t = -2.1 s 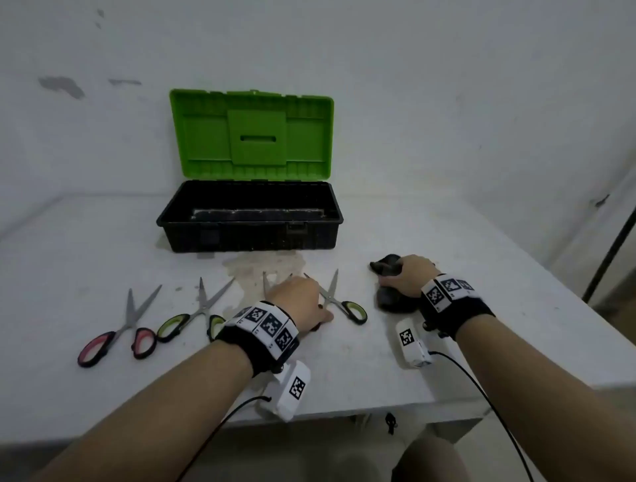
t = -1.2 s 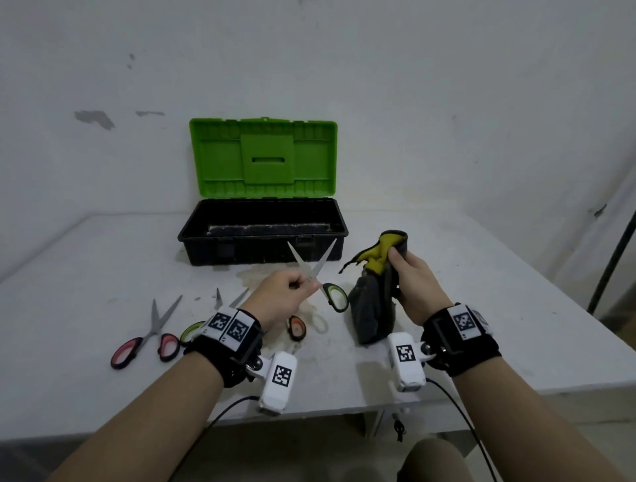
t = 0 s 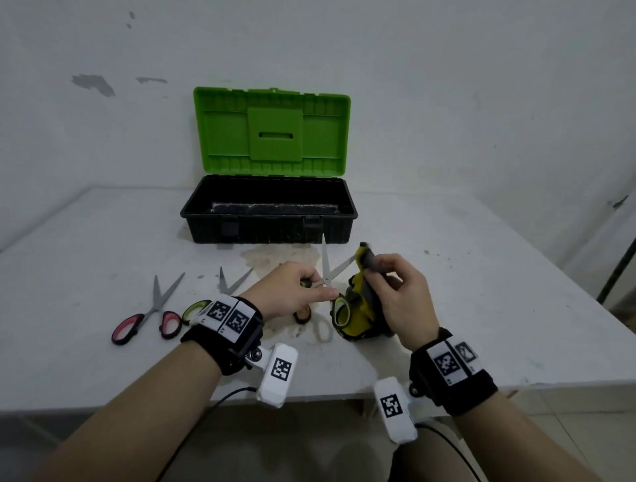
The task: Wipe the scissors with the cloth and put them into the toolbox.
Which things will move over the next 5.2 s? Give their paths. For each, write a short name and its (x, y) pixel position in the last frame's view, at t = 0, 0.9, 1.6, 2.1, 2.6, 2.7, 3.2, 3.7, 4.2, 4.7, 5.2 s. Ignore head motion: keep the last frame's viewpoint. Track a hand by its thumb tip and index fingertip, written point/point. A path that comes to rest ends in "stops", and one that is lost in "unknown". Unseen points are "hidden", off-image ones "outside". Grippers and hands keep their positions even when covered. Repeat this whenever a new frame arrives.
green and black scissors: (327, 284) (340, 295) (338, 287) (344, 284) (345, 289) (347, 290) (342, 283) (347, 285) (349, 289) stops
grey and yellow cloth: (364, 300) (357, 302) (375, 297) (369, 299) (369, 305) (369, 306) (383, 294) (375, 300) (370, 303) (383, 298) (368, 307)
left hand: (338, 290)/(319, 295) (351, 298)/(330, 299) (351, 295)/(324, 299) (357, 295)/(328, 297) (357, 298)/(335, 299) (358, 300)/(337, 299) (354, 295)/(325, 297) (360, 296)/(330, 297) (360, 299)/(341, 300) (357, 303)/(327, 304) (359, 305)/(331, 304)
right hand: (369, 270)/(369, 263) (346, 288)/(342, 275) (381, 266)/(377, 258) (366, 272)/(364, 265) (363, 285)/(362, 278) (358, 289)/(355, 281) (395, 254)/(392, 251) (372, 271)/(369, 265) (366, 279)/(363, 273) (385, 262)/(384, 259) (359, 287)/(356, 281)

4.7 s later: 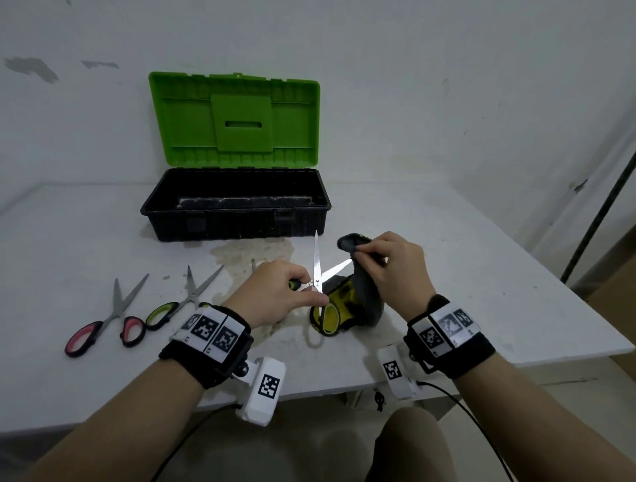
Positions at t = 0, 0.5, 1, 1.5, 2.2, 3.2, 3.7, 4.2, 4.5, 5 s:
green and black scissors: (318, 284) (319, 286) (317, 285) (314, 264) (307, 258) (298, 265) (298, 266) (288, 259) (297, 264) (277, 259)
grey and yellow cloth: (357, 290) (341, 300) (360, 289) (358, 287) (357, 285) (352, 283) (352, 284) (346, 288) (344, 288) (363, 283)
left hand: (330, 297)/(300, 299) (332, 298)/(304, 299) (317, 292)/(307, 285) (296, 258)/(297, 259) (280, 240)/(287, 251) (274, 240)/(280, 250) (271, 255)/(281, 248) (272, 235)/(274, 249) (294, 251)/(302, 259) (268, 237)/(278, 259)
right hand: (358, 253)/(357, 250) (332, 281)/(329, 274) (368, 254)/(367, 251) (376, 246)/(373, 243) (373, 239)/(370, 236) (371, 240)/(366, 234) (372, 240)/(367, 234) (361, 245)/(355, 239) (360, 242)/(355, 236) (397, 230)/(391, 224)

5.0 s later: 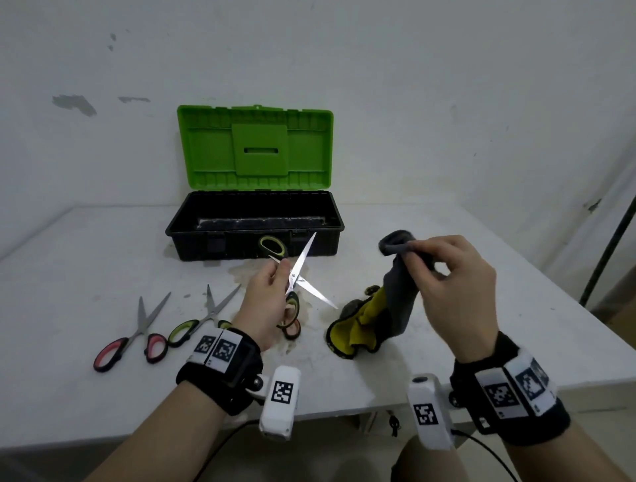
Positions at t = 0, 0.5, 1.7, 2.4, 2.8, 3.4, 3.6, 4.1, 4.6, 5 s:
green and black scissors: (294, 279) (306, 283) (295, 277) (319, 294) (323, 293) (322, 293) (323, 293) (326, 295) (326, 297) (330, 301)
grey and yellow cloth: (379, 303) (347, 312) (371, 316) (359, 322) (356, 324) (358, 324) (360, 320) stops
left hand: (286, 257)/(295, 279) (302, 269)/(307, 286) (284, 260)/(297, 276) (314, 272)/(317, 292) (311, 283)/(323, 281) (316, 274)/(324, 285) (319, 275)/(321, 293) (323, 275)/(331, 290) (315, 271)/(323, 287) (318, 270)/(329, 280)
right hand: (410, 253)/(405, 247) (342, 281)/(340, 259) (393, 267)/(387, 269) (338, 277)/(335, 272) (331, 285)/(329, 279) (339, 283)/(338, 276) (344, 275)/(343, 270) (344, 282)/(343, 274) (351, 279)/(348, 276) (342, 285)/(342, 284)

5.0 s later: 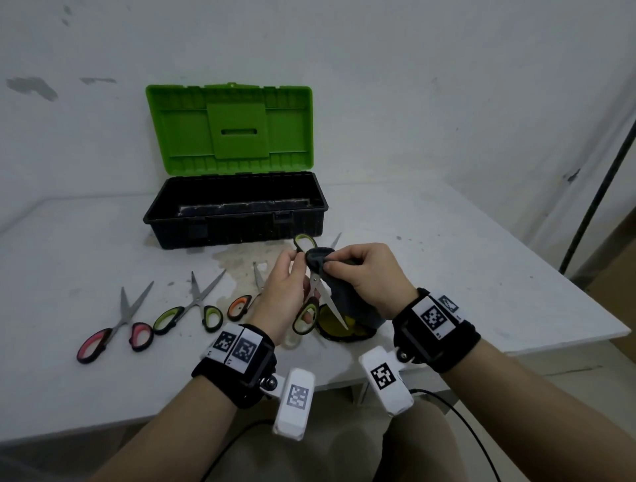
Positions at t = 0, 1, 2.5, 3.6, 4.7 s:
green and black scissors: (314, 280) (315, 278) (332, 272) (334, 270) (296, 255)
grey and yellow cloth: (348, 300) (352, 301) (349, 306) (355, 299) (361, 292)
left hand: (301, 249)/(312, 259) (310, 261)/(309, 256) (326, 284)/(327, 263) (326, 285)/(330, 272) (298, 263)/(303, 267)
right hand: (325, 263)/(325, 262) (340, 262)/(340, 262) (336, 268)/(332, 265) (349, 246)/(346, 247) (366, 241)/(365, 240)

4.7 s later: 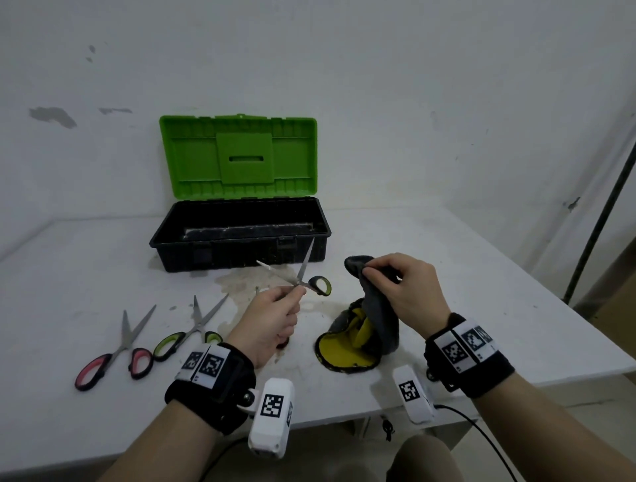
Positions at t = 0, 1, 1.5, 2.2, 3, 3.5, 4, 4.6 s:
green and black scissors: (299, 282) (318, 307) (320, 312) (323, 321) (327, 320) (327, 321) (331, 323) (332, 324)
grey and yellow cloth: (364, 321) (353, 340) (354, 345) (349, 332) (364, 330) (365, 330) (368, 329) (371, 327)
left hand: (300, 290)/(305, 294) (325, 320)/(318, 319) (325, 328)/(322, 325) (329, 325)/(326, 326) (332, 328)/(324, 325) (333, 332)/(322, 327) (339, 333)/(327, 330) (338, 332)/(328, 329)
right hand: (369, 269)/(367, 268) (336, 309)/(332, 304) (337, 327)/(330, 314) (339, 303)/(329, 281) (354, 288)/(352, 283) (357, 285)/(356, 282) (364, 282)/(364, 280) (371, 276)/(369, 275)

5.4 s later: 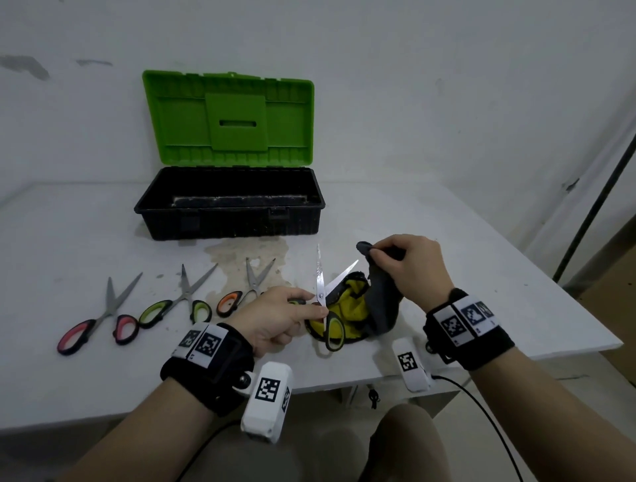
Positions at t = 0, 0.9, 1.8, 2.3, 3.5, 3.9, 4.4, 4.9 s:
green and black scissors: (322, 297) (312, 276) (312, 295) (318, 298) (319, 298) (318, 295) (320, 298) (312, 286)
grey and yellow cloth: (364, 299) (357, 300) (350, 307) (348, 319) (346, 321) (352, 314) (364, 304) (379, 319)
left hand: (325, 311)/(319, 307) (297, 257)/(297, 265) (282, 252)/(287, 269) (293, 254)/(297, 270) (293, 254)/(299, 270) (287, 254)/(297, 269) (292, 256)/(298, 275) (275, 251)/(289, 268)
right hand: (376, 250)/(373, 251) (357, 258)/(351, 245) (352, 263)/(348, 260) (341, 280)/(337, 278) (338, 285)/(334, 283) (350, 277)/(348, 274) (378, 257)/(376, 256) (386, 257)/(378, 252)

